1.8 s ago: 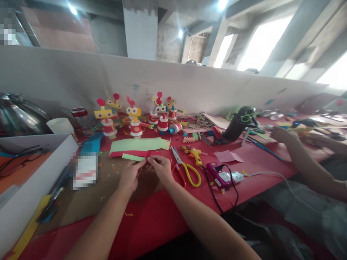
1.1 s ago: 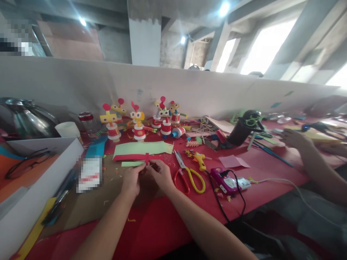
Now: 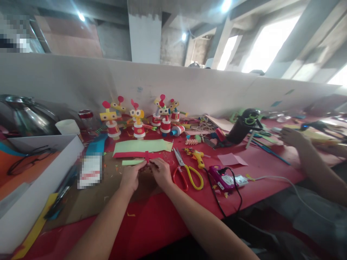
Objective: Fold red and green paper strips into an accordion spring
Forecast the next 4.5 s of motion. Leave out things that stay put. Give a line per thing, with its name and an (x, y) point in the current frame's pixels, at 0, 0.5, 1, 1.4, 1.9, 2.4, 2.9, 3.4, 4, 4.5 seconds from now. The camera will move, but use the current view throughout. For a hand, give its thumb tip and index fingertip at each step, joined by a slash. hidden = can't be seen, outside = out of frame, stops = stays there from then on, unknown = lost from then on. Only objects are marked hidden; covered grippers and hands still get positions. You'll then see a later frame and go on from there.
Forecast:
red and green folded paper strips: (145, 161) (145, 160) (147, 160) (150, 159) (150, 158) (153, 156) (149, 159) stops
left hand: (148, 162)/(145, 159) (150, 162)/(144, 158) (149, 163)/(146, 160) (148, 161)/(146, 158) (148, 160)/(145, 156) (142, 157)/(140, 158) (149, 161)/(147, 161) stops
right hand: (149, 163)/(146, 163) (149, 161)/(149, 163) (150, 160)/(151, 162) (150, 161)/(150, 164) (150, 159)/(148, 162) (154, 156)/(153, 161) (149, 159)/(149, 163) (150, 159)/(150, 166) (151, 158)/(153, 166) (149, 159)/(150, 165)

